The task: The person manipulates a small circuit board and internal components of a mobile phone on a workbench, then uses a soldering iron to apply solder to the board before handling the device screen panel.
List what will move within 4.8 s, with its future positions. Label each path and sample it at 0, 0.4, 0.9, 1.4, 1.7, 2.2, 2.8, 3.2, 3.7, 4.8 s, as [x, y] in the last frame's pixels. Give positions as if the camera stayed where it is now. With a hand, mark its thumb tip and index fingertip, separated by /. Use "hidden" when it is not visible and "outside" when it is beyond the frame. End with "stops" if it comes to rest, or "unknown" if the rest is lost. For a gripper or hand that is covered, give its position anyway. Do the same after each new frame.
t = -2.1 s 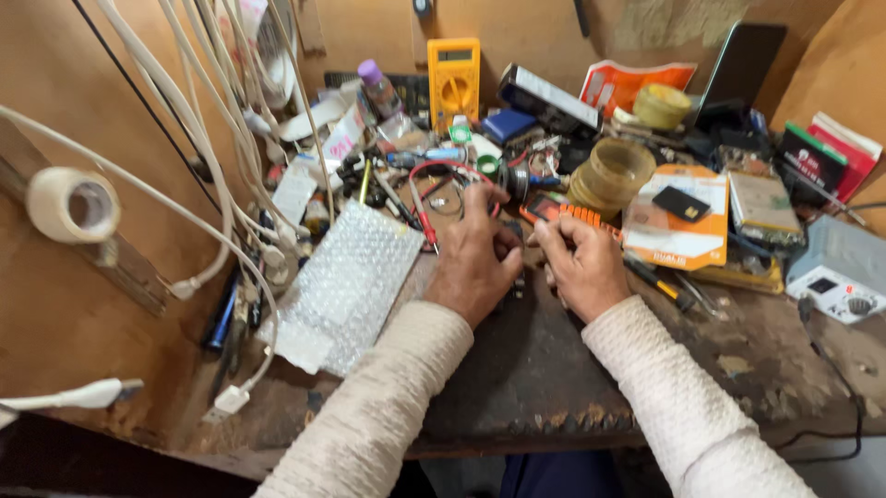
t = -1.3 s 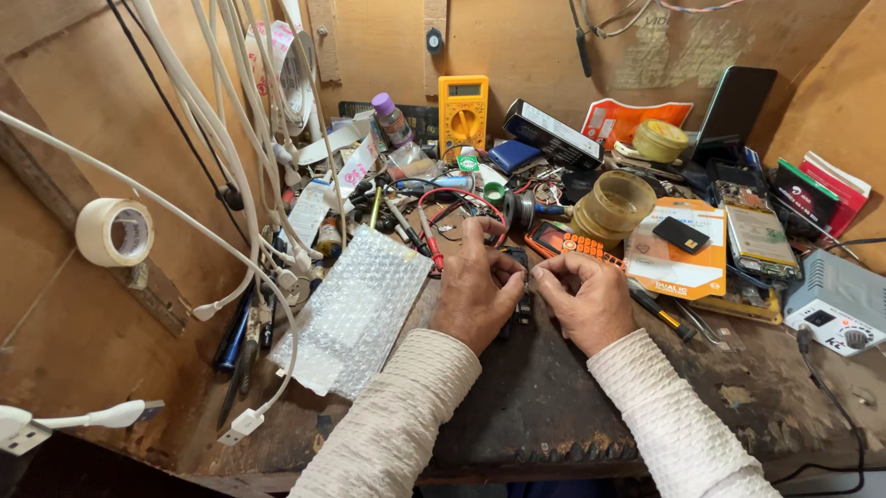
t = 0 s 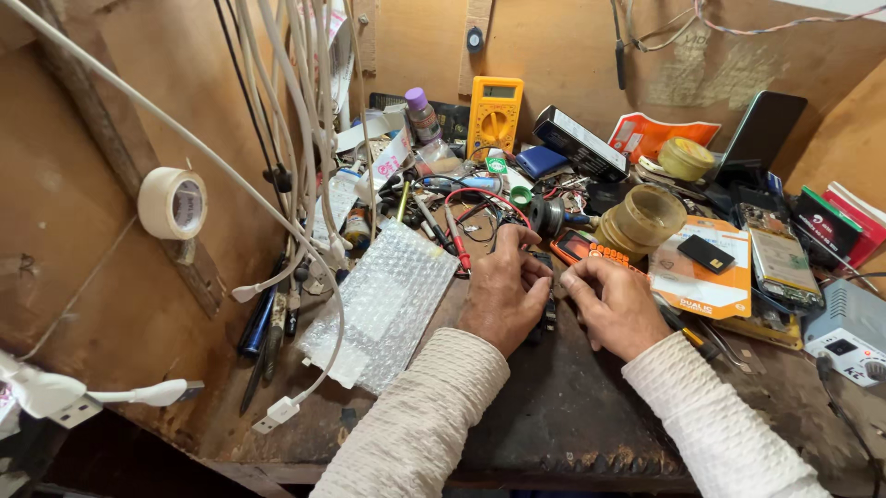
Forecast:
left hand: [546, 278]/[535, 242] [544, 277]/[534, 243] [526, 260]/[524, 236] [537, 275]/[524, 251] [544, 280]/[524, 255] stops
right hand: [564, 280]/[567, 287] [570, 269]/[573, 291] [611, 282]/[605, 300] [588, 306]/[587, 308] [577, 291]/[577, 306] [566, 285]/[577, 297] [570, 290]/[572, 291] [571, 292]/[570, 292] [579, 288]/[577, 292] [570, 291]/[571, 300]

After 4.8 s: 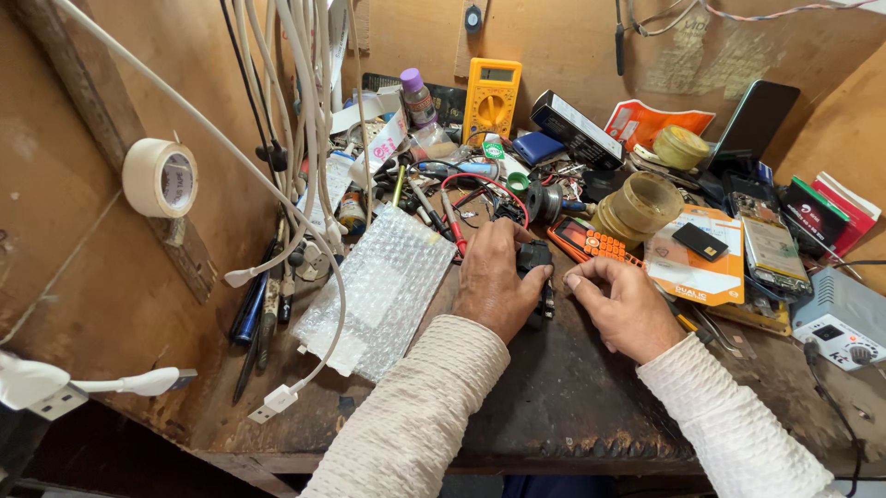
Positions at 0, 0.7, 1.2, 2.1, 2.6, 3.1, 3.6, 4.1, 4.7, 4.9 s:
left hand: [548, 269]/[522, 238] [546, 275]/[539, 207] [551, 272]/[543, 212] [549, 265]/[533, 213] [544, 263]/[526, 216] stops
right hand: [570, 279]/[570, 288] [568, 279]/[567, 281] [569, 281]/[569, 280] [570, 279]/[571, 279] [571, 278]/[572, 275] [571, 277]/[572, 274] [561, 281]/[559, 278] [566, 272]/[565, 283] [562, 284]/[564, 271] [565, 275]/[568, 269]

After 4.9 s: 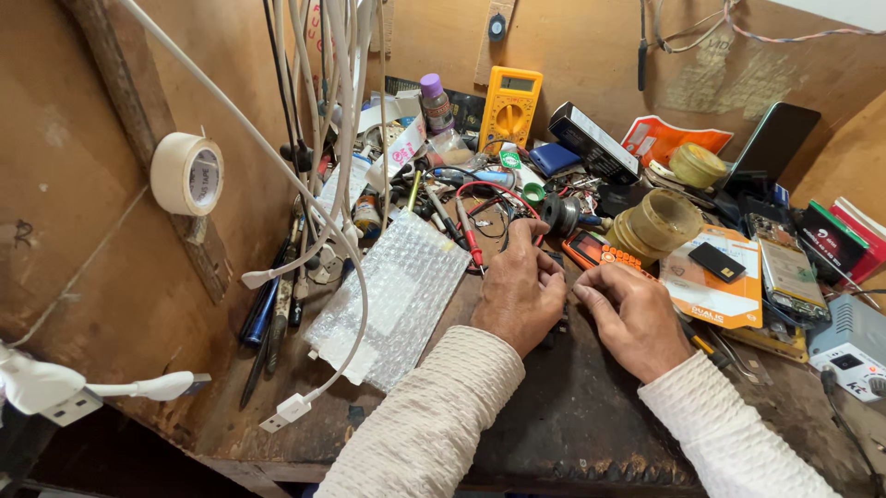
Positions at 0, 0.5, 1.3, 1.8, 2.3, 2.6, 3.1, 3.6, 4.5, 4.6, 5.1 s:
left hand: [559, 272]/[543, 229] [558, 272]/[543, 230] [555, 271]/[541, 229] [557, 274]/[542, 232] [552, 271]/[540, 232] [552, 272]/[539, 233] [552, 270]/[540, 231] [553, 271]/[541, 232] [560, 285]/[558, 231] [562, 284]/[560, 230] [566, 284]/[566, 237]
right hand: [583, 291]/[586, 284] [581, 279]/[593, 283] [582, 274]/[591, 290] [582, 275]/[598, 306] [598, 274]/[597, 298] [585, 298]/[586, 292] [583, 300]/[585, 296] [584, 305]/[588, 297] [586, 298]/[581, 296] [587, 298]/[581, 295] [581, 301]/[577, 297]

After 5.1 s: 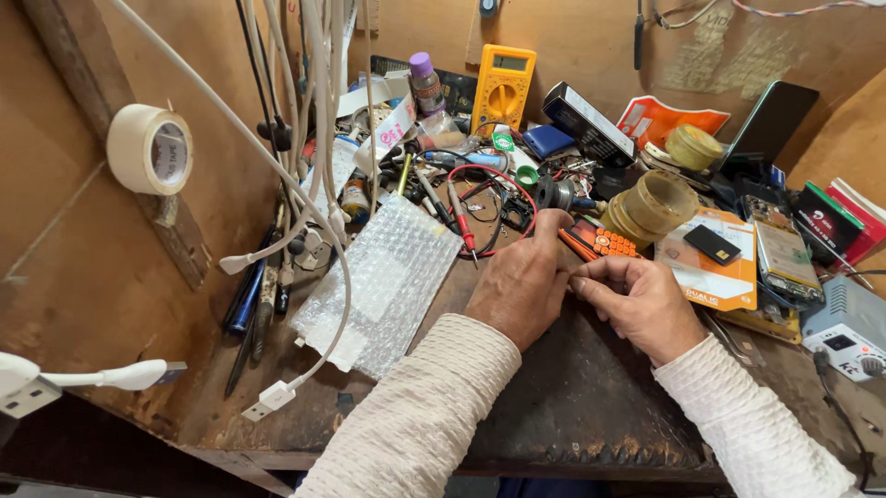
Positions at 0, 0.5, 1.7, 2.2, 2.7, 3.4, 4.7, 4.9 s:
left hand: [562, 269]/[562, 221] [569, 274]/[567, 230] [557, 264]/[543, 223] stops

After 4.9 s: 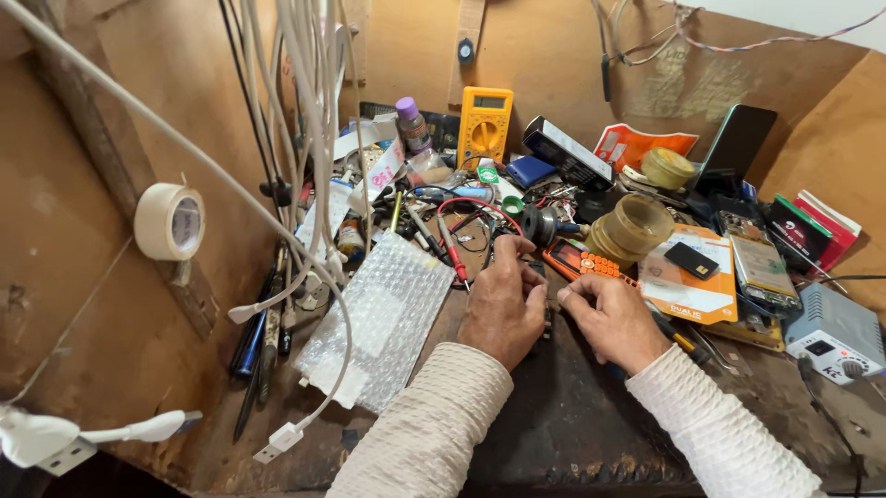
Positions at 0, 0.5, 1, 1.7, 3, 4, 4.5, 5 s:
black holder with small circuit board: [543, 310] [543, 310] [543, 310] [540, 297] [525, 304] [523, 306] [522, 305] [533, 297]
left hand: [539, 285]/[526, 250] [541, 279]/[533, 250] [513, 297]/[476, 278] [542, 299]/[496, 284] [521, 286]/[505, 298] [521, 285]/[500, 295] [523, 289]/[502, 298] [534, 303]/[507, 270]
right hand: [564, 294]/[568, 308] [571, 306]/[573, 315] [573, 311]/[578, 316] [580, 307]/[582, 314] [551, 312]/[557, 314] [553, 307]/[554, 303] [542, 301]/[547, 305] [545, 298]/[547, 305]

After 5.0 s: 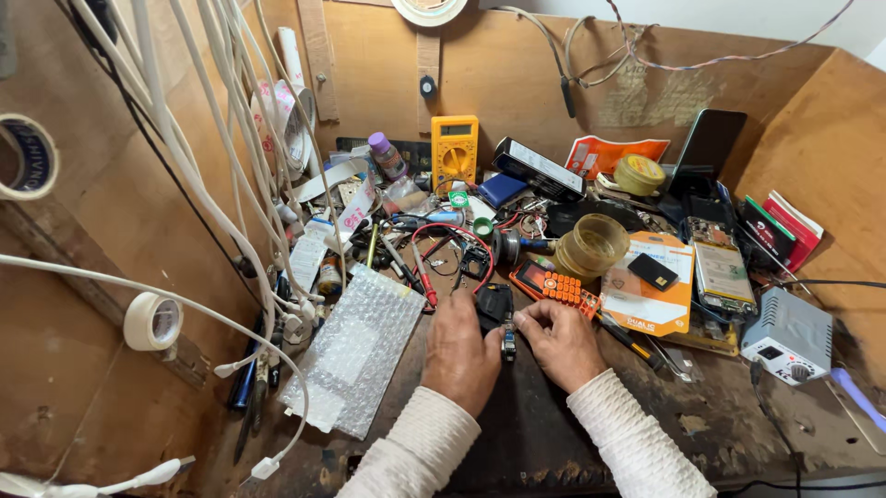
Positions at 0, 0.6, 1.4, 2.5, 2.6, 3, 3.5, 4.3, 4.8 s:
black holder with small circuit board: [497, 324] [516, 324] stops
thin metal tweezers: [458, 274] [488, 287] hidden hidden hidden hidden hidden hidden hidden
left hand: [498, 329]/[472, 300] [517, 341]/[512, 301] [508, 320]/[508, 279] [516, 332]/[512, 262] [515, 326]/[512, 262] [510, 327]/[500, 252] [509, 330]/[496, 247] [506, 324]/[500, 255] [505, 321]/[502, 256]
right hand: [518, 316]/[523, 321] [516, 315]/[520, 327] [519, 314]/[523, 326] [525, 318]/[529, 328] [523, 317]/[527, 324] [524, 317]/[530, 324] [524, 319]/[530, 324] [540, 320]/[543, 328] [535, 321]/[542, 330]

